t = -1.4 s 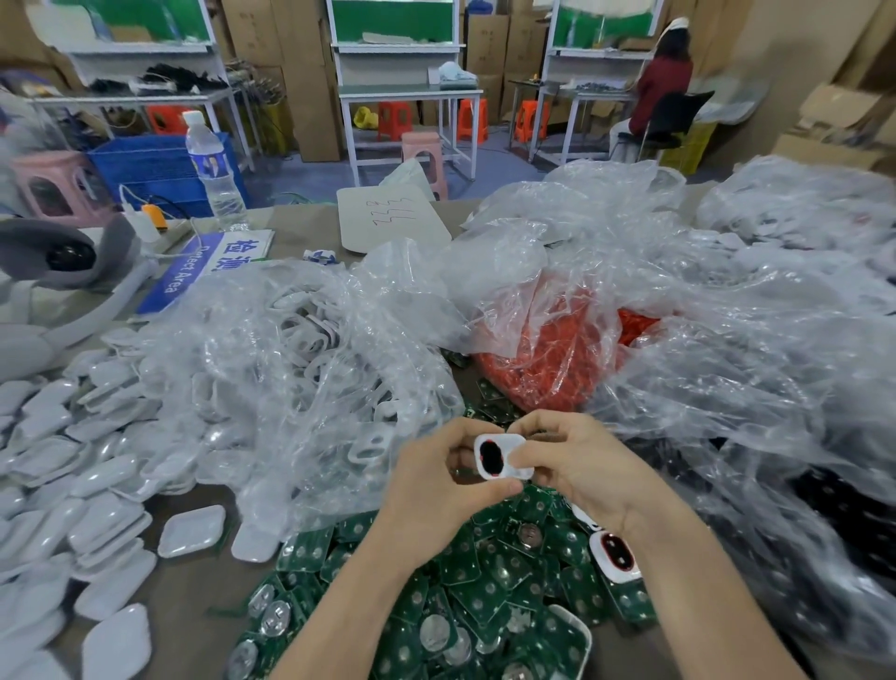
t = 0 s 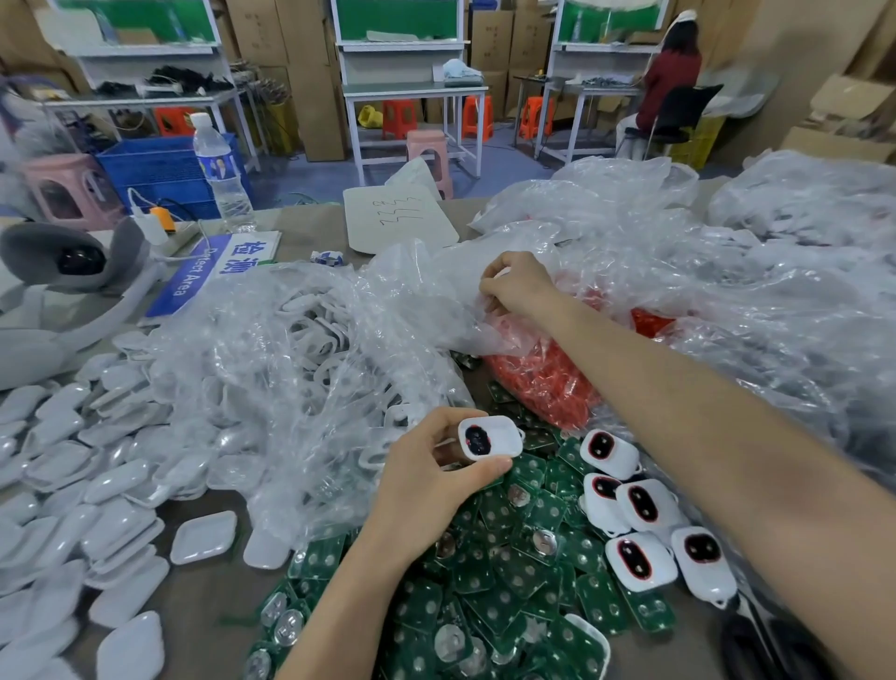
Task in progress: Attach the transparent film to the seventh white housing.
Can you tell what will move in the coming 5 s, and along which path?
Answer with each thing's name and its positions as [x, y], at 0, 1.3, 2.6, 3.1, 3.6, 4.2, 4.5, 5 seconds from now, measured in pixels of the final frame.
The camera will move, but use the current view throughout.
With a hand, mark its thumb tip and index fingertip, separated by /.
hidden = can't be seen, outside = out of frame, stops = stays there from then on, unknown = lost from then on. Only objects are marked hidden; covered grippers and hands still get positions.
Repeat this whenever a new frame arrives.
white plastic housing with black oval window: [490, 437] [484, 435] [487, 439] [485, 439] [493, 440] [529, 475] [528, 475] [522, 466]
transparent film: hidden [603, 376] [526, 397] [520, 407] [559, 379] [522, 391] [517, 394] [524, 392]
left hand: [507, 463]/[493, 422] [506, 463]/[490, 419] [507, 464]/[492, 421] [507, 463]/[488, 420] [509, 469]/[498, 422] [544, 507]/[543, 451] [545, 504]/[543, 451] [533, 498]/[534, 444]
right hand: [486, 289]/[486, 285] [599, 376]/[597, 367] [547, 410]/[532, 391] [546, 407]/[524, 388] [562, 391]/[559, 352] [536, 386]/[525, 374] [537, 383]/[520, 376] [533, 394]/[524, 374]

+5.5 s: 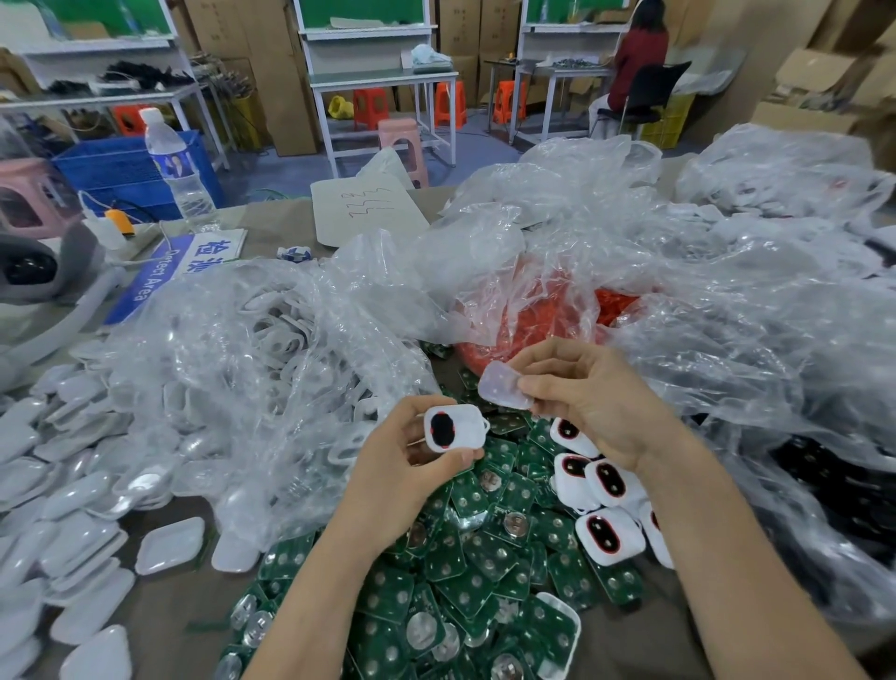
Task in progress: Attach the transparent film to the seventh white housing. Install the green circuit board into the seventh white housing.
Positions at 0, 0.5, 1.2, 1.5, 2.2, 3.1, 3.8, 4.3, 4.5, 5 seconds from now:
white plastic housing with black oval window: [455, 428] [454, 431] [457, 431] [457, 432] [454, 429] [456, 430] [457, 430] [440, 421] stops
transparent film: [504, 386] [468, 419] [488, 393] [477, 409] [471, 421] [456, 427] [457, 430] [440, 421] stops
green circuit board: hidden hidden hidden hidden hidden hidden hidden [494, 480] [498, 468] [508, 392]
left hand: [473, 457]/[458, 410] [475, 457]/[457, 411] [475, 460]/[457, 413] [476, 459]/[458, 413] [473, 457]/[455, 412] [474, 458]/[458, 413] [450, 436]/[464, 412] [432, 422]/[448, 403] [430, 425]/[446, 402] [430, 430]/[446, 405]
right hand: [515, 389]/[510, 372] [473, 410]/[469, 399] [494, 384]/[491, 377] [479, 401]/[475, 398] [489, 427]/[488, 411] [472, 418]/[474, 418] [469, 417]/[466, 406] [472, 480]/[481, 455] [487, 461]/[498, 445] [526, 397]/[523, 386]

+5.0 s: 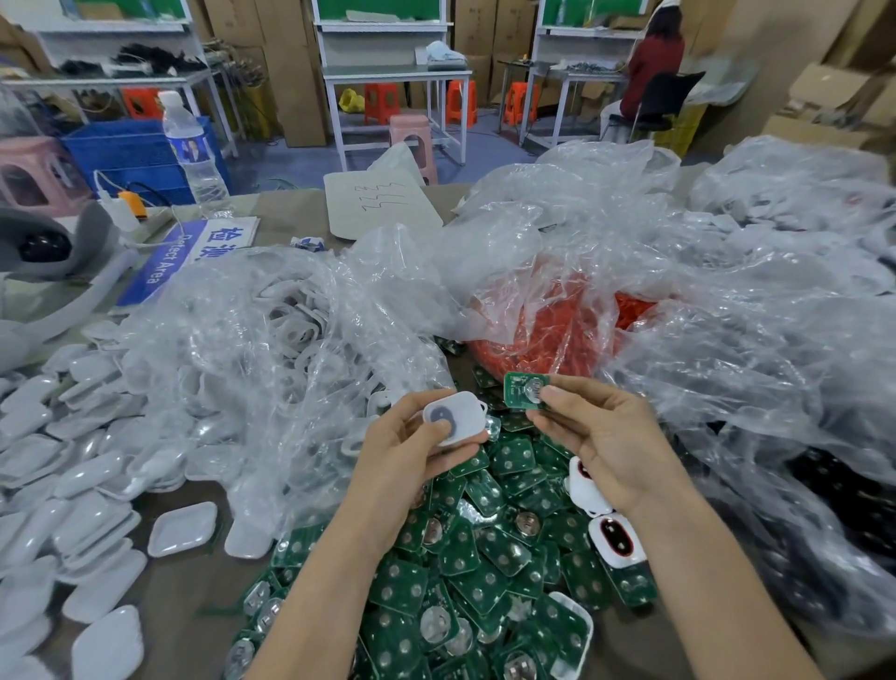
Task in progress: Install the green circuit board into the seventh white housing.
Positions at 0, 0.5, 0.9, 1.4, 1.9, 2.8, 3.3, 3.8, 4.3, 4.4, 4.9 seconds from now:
green circuit board: [526, 391] [497, 415] [561, 440] [623, 439] [645, 644] [637, 634] [633, 634] [651, 595] [520, 403] [505, 386] [529, 372]
left hand: [445, 426]/[463, 401] [446, 425]/[480, 411] [444, 413]/[474, 411] [446, 418]/[474, 416] [447, 425]/[474, 419] [448, 425]/[473, 418] [448, 426]/[474, 418] [462, 428]/[476, 418] [480, 449]/[477, 397] [479, 451]/[475, 400] [442, 410]/[456, 402]
right hand: [545, 397]/[541, 386] [512, 421]/[504, 397] [554, 457]/[548, 438] [610, 445]/[611, 421] [629, 650]/[632, 620] [608, 648]/[641, 608] [608, 630]/[652, 610] [617, 596]/[614, 566] [525, 427]/[527, 412] [515, 411]/[512, 389] [524, 389]/[528, 377]

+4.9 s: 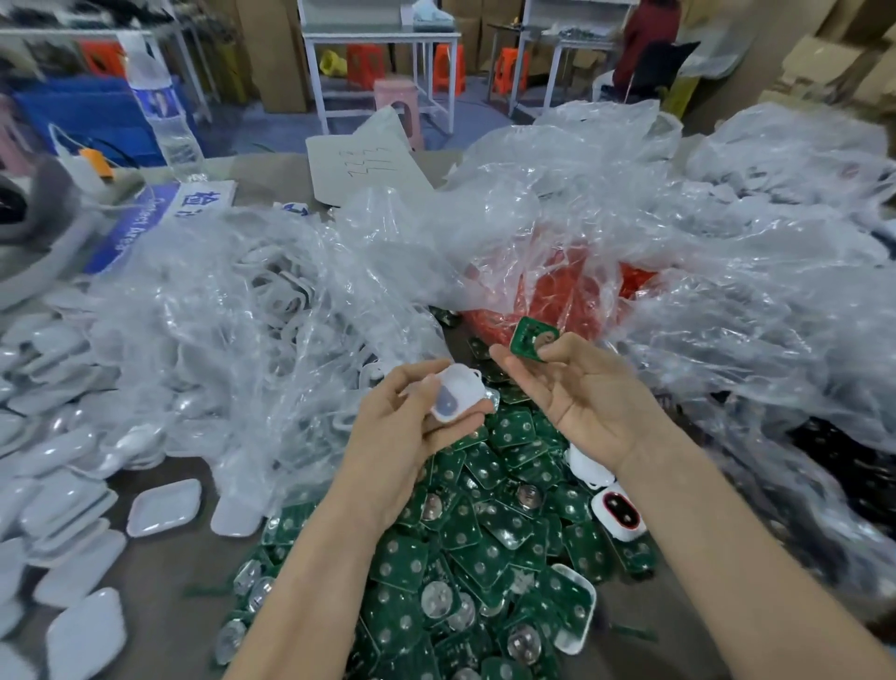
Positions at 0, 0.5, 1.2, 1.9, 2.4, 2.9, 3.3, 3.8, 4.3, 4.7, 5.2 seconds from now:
white plastic housing with black oval window: [456, 393] [445, 401] [443, 384] [447, 376] [447, 378] [450, 380] [462, 387] [466, 385] [464, 389] [461, 386] [475, 388]
green circuit board: [533, 339] [497, 397] [465, 387] [458, 383] [456, 382] [459, 382] [465, 385] [468, 385] [466, 387] [464, 386] [478, 388]
left hand: [439, 381]/[454, 372] [440, 389]/[447, 378] [439, 380]/[451, 345] [438, 373]/[455, 341] [449, 386]/[454, 349] [453, 388]/[464, 348] [458, 404]/[478, 347] [463, 404]/[477, 345] [461, 403]/[470, 349] [447, 379]/[460, 352] [461, 382]/[471, 362]
right hand: [528, 357]/[532, 345] [489, 408]/[477, 377] [453, 398]/[467, 360] [437, 390]/[455, 369] [446, 394]/[458, 377] [452, 388]/[461, 370] [460, 386]/[469, 378] [464, 389]/[476, 377] [462, 390]/[474, 380] [479, 393]/[486, 370] [491, 386]/[490, 381]

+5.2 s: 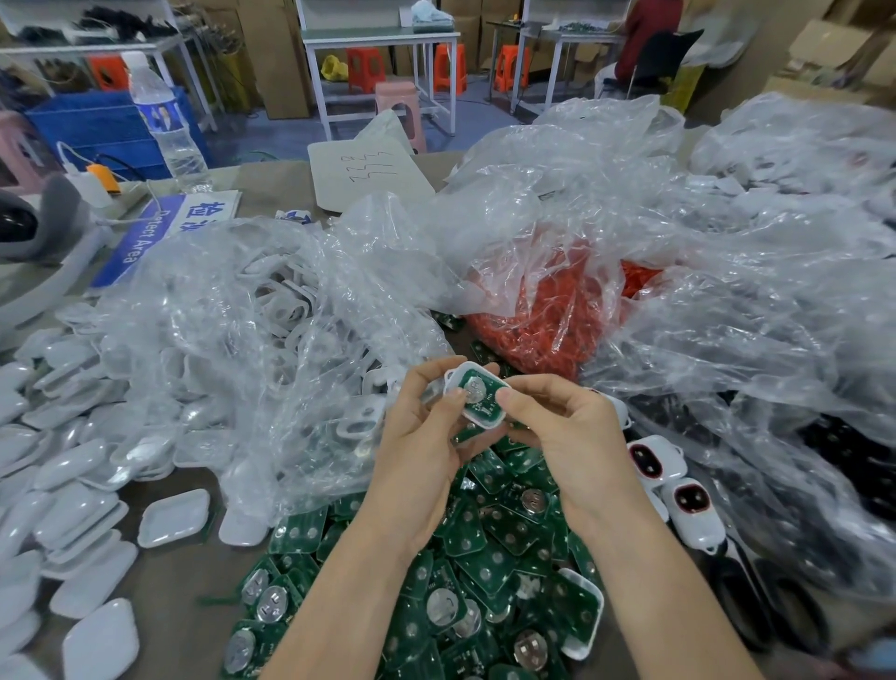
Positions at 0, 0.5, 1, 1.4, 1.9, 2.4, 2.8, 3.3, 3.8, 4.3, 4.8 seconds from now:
white plastic housing with black oval window: [479, 394] [488, 400] [490, 400] [489, 409] [489, 411] [498, 414] [507, 400] [528, 409] [538, 410] [519, 415] [522, 419]
green circuit board: [482, 394] [491, 400] [492, 400] [490, 409] [491, 411] [499, 414] hidden hidden hidden hidden hidden
left hand: [465, 388]/[474, 367] [472, 396]/[489, 364] [476, 398]/[491, 372] [477, 401]/[485, 386] [492, 410]/[499, 396] [489, 413]/[505, 394] [495, 401]/[511, 392] [521, 421]/[538, 399] [515, 412]/[527, 396] [514, 426]/[524, 409] [524, 434]/[531, 422]
right hand: [495, 392]/[494, 386] [502, 389]/[504, 384] [502, 391]/[504, 383] [497, 397]/[501, 388] [497, 398]/[502, 391] [504, 410]/[504, 397] [519, 407]/[519, 390] [545, 411]/[522, 410] [547, 414]/[536, 402] [528, 420]/[517, 409] [528, 413]/[517, 409]

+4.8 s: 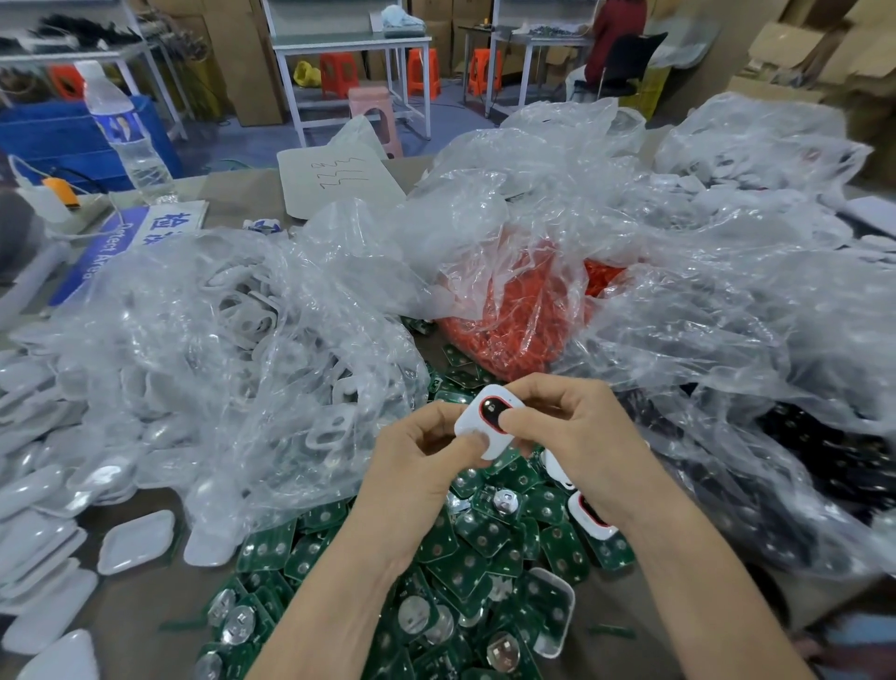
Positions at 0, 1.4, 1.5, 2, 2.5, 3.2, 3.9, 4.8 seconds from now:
white plastic housing with black oval window: [489, 422] [496, 433] [495, 435] [508, 414] [492, 416] [476, 424] [418, 408] [423, 414]
transparent film: hidden hidden hidden hidden hidden [478, 423] [418, 407] [425, 412]
green circuit board: hidden [496, 432] [495, 433] [508, 413] [497, 414] [541, 376] [603, 144] hidden
left hand: [490, 437]/[498, 424] [490, 437]/[498, 427] [491, 436]/[497, 430] [491, 418]/[513, 392] [488, 424]/[500, 399] [471, 434]/[480, 411] [418, 405]/[420, 381] [423, 414]/[429, 382]
right hand: [494, 416]/[482, 413] [502, 436]/[491, 407] [504, 435]/[489, 409] [527, 417]/[510, 389] [491, 422]/[499, 397] [537, 390]/[538, 375] [543, 243]/[559, 168] [499, 394]/[481, 383]

